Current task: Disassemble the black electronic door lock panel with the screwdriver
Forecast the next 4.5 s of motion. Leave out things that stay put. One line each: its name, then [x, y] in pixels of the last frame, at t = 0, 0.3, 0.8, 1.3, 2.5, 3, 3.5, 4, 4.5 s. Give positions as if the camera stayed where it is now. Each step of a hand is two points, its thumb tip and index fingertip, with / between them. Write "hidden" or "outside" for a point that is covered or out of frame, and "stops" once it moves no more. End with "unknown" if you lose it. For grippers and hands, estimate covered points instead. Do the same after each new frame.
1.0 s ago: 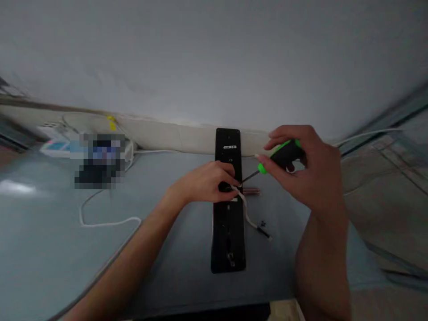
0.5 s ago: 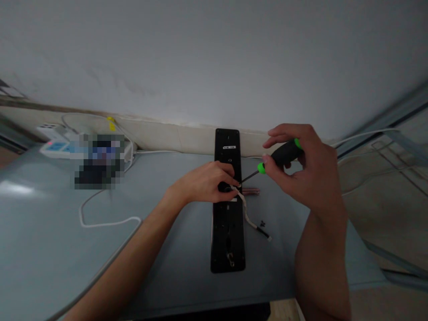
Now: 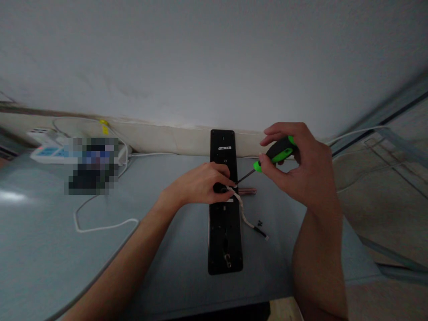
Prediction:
left hand: [232, 194]/[239, 189] [232, 194]/[238, 189] [233, 192]/[239, 189] [232, 181]/[237, 184] [238, 183]/[236, 185] stops
right hand: [264, 158]/[264, 138] [272, 159]/[270, 136] [268, 161]/[266, 139] [270, 160]/[268, 139] stops

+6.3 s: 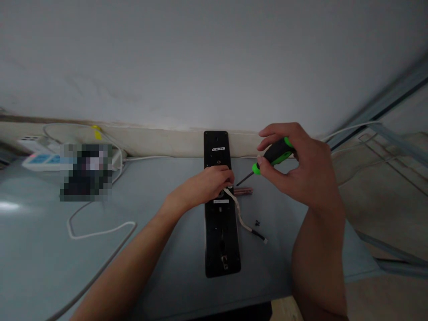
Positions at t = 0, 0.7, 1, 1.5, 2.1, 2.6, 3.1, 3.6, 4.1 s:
green and black screwdriver: [266, 160] [262, 160] [257, 161] [255, 166] [254, 161] [257, 160] [256, 159] [258, 158] [257, 156]
left hand: [231, 183]/[232, 187] [226, 183]/[229, 187] [221, 193]/[231, 196] [216, 192]/[233, 191] [218, 191]/[231, 189] stops
right hand: [264, 160]/[259, 139] [260, 160]/[257, 140] [254, 162]/[248, 144] [250, 166]/[244, 147] [252, 164]/[243, 135] [250, 160]/[247, 137] [252, 164]/[248, 134] [253, 156]/[249, 135] [256, 156]/[252, 133]

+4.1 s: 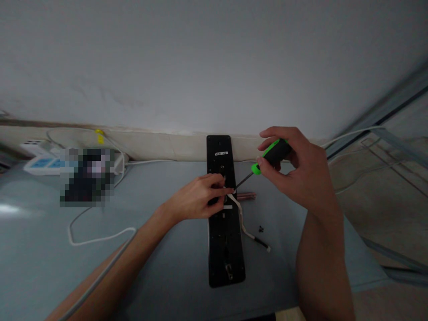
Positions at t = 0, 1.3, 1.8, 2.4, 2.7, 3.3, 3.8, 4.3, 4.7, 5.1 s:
green and black screwdriver: [263, 161] [266, 159] [266, 158] [275, 154] [283, 154] [313, 185] [318, 185] [312, 187] [305, 185] [295, 175]
left hand: [225, 197]/[237, 193] [225, 195]/[237, 193] [224, 195]/[237, 193] [225, 192]/[237, 187] [237, 192]/[242, 181] [257, 210]/[259, 218] [256, 220]/[263, 231] [257, 215]/[256, 223] [260, 218]/[261, 224] [260, 188]/[245, 183]
right hand: [261, 161]/[258, 139] [257, 161]/[263, 134] [260, 158]/[264, 132] [270, 157]/[279, 126] [277, 155]/[289, 126] [313, 182]/[301, 156] [319, 182]/[305, 156] [312, 184]/[297, 156] [304, 184]/[290, 158] [293, 177]/[286, 149]

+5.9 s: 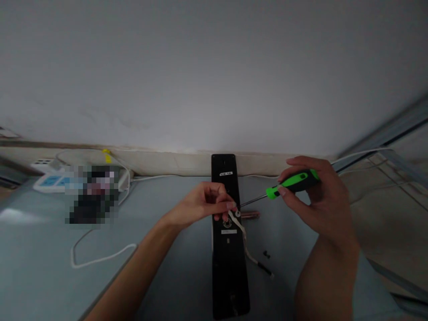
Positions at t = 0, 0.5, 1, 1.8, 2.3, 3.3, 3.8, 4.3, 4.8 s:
green and black screwdriver: [282, 188] [278, 180] [272, 178] [260, 176] [264, 182] stops
left hand: [239, 207]/[217, 207] [228, 197]/[234, 191] [230, 193]/[236, 191] stops
right hand: [279, 189]/[287, 165] [275, 182]/[286, 157] [267, 182]/[276, 156] [249, 176]/[261, 155] [250, 174]/[263, 160] [255, 179]/[258, 161] [256, 181]/[260, 162] stops

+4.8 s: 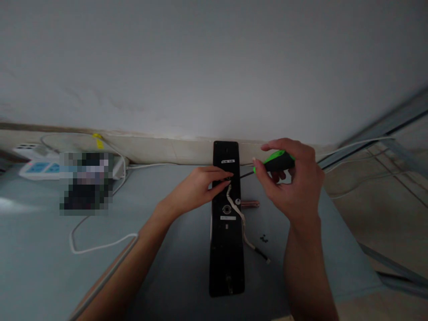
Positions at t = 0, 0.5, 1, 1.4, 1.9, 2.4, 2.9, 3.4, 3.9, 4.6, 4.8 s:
green and black screwdriver: [266, 165] [266, 166] [267, 165] [268, 167] [271, 167] [276, 163] [318, 177] [341, 233] [349, 253] [354, 257] [315, 226]
left hand: [230, 183]/[238, 177] [229, 182]/[238, 177] [229, 183]/[238, 178] [230, 183]/[238, 177] [230, 183]/[237, 177] [231, 183]/[239, 174] [249, 195]/[248, 194] [265, 224]/[267, 232] [260, 229]/[264, 237] [271, 230]/[279, 231] [259, 222]/[266, 215]
right hand: [259, 163]/[266, 147] [260, 167]/[264, 144] [260, 166]/[266, 145] [259, 167]/[266, 147] [260, 163]/[273, 143] [269, 163]/[279, 140] [300, 170]/[331, 143] [324, 222]/[326, 200] [328, 237]/[331, 218] [334, 238]/[346, 221] [307, 217]/[313, 211]

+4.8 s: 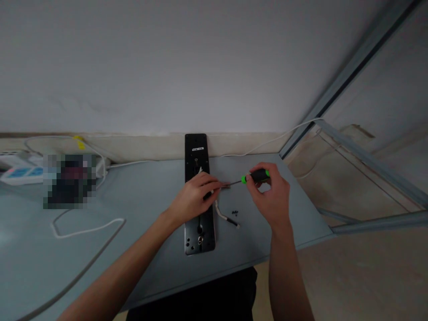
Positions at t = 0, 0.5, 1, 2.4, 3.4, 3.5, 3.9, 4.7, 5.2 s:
green and black screwdriver: [249, 178] [222, 192] stops
left hand: [219, 190]/[226, 186] [210, 193]/[213, 190] [215, 198]/[216, 195] [229, 212]/[227, 210] [229, 216]/[227, 212] [228, 216]/[227, 212] [228, 215]/[227, 211] [192, 182]/[197, 172] [191, 184]/[193, 171]
right hand: [249, 177]/[252, 171] [223, 193]/[223, 188] [219, 194]/[221, 188] [241, 205]/[236, 206] [239, 212]/[231, 213] [239, 212]/[231, 215] [240, 214]/[234, 216] [216, 184]/[209, 179] [194, 164]/[193, 164]

